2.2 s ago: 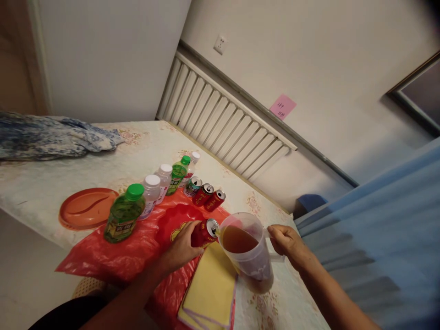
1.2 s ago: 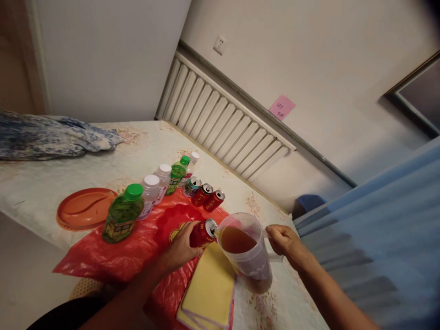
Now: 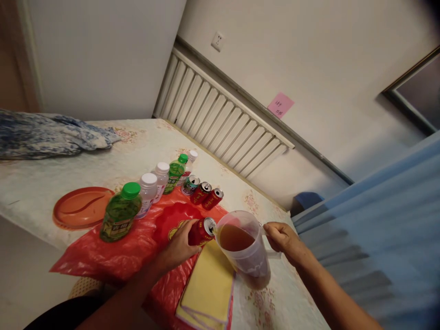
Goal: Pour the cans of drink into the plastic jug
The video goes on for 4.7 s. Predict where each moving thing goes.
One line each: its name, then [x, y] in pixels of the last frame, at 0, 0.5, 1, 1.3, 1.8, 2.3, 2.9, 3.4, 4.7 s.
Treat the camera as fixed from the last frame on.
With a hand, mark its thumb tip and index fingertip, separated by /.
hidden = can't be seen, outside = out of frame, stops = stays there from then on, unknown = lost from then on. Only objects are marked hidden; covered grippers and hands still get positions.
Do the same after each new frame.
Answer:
clear plastic jug: [244, 248] [244, 249] [243, 248] [242, 249] [240, 239] [208, 210] [202, 212] [197, 214] [197, 214]
red drink can: [201, 231] [202, 231] [202, 231] [202, 232] [198, 234] [199, 269] [208, 274] [224, 275] [271, 253]
left hand: [196, 245]/[200, 222] [196, 245]/[200, 222] [196, 245]/[199, 222] [195, 246]/[199, 222] [193, 251]/[195, 223] [184, 296]/[199, 249] [199, 303]/[210, 254] [231, 303]/[224, 257] [223, 275]/[223, 273]
right hand: [262, 225]/[276, 239] [263, 225]/[276, 240] [263, 224]/[276, 240] [262, 225]/[275, 241] [271, 223]/[277, 239] [244, 205]/[243, 218] unknown

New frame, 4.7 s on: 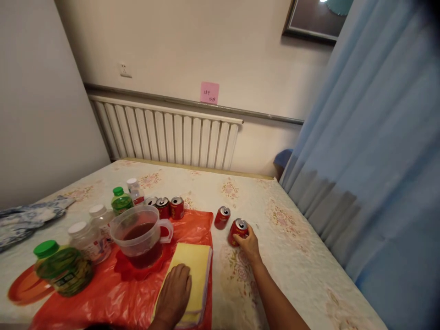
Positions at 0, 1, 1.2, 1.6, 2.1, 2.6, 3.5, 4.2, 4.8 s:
red drink can: [238, 232] [233, 229] [233, 229] [233, 229] [233, 229] [233, 229] [235, 225] stops
right hand: [235, 235]/[242, 222] [240, 219]/[250, 208] [234, 211]/[239, 202] [217, 215]/[224, 211] [221, 219]/[219, 206] [221, 219]/[217, 209] [238, 238]/[242, 230] [234, 236]/[240, 229] [234, 233]/[240, 228]

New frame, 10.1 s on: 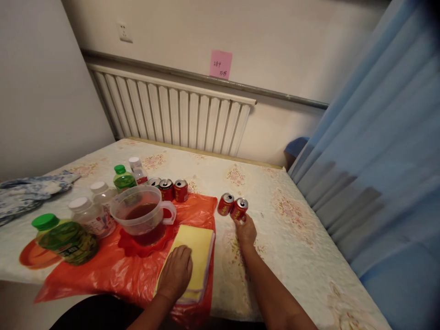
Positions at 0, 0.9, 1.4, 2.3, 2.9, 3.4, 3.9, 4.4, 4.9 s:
right hand: [237, 219]/[243, 214] [237, 219]/[243, 214] [238, 220]/[243, 215] [239, 257]/[236, 244] [237, 266]/[234, 250] stops

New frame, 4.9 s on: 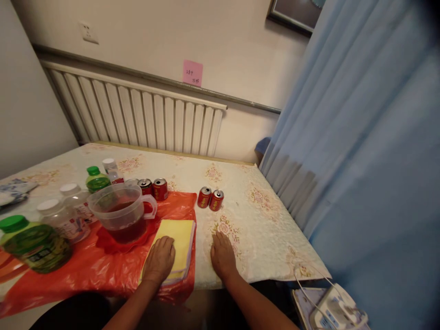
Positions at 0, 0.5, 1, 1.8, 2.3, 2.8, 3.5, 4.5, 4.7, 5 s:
left hand: [172, 245]/[175, 243] [172, 246]/[175, 244] [172, 246]/[175, 243] [172, 246]/[174, 244] [171, 246]/[174, 245] [170, 247]/[174, 246] [175, 246]/[179, 243] [185, 235]/[186, 224] [182, 237]/[181, 224] [182, 237]/[181, 225]

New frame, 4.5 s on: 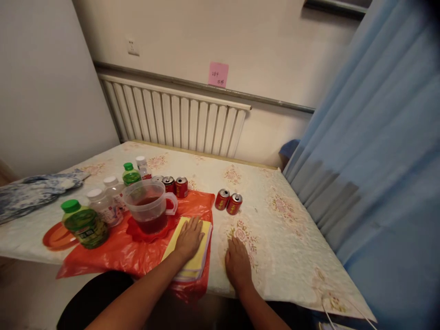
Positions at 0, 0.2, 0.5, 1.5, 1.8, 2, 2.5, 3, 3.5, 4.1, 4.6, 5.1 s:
left hand: [202, 234]/[203, 223] [199, 235]/[199, 223] [198, 235]/[199, 224] [195, 234]/[190, 223] [200, 225]/[201, 224] [206, 227]/[205, 221] unknown

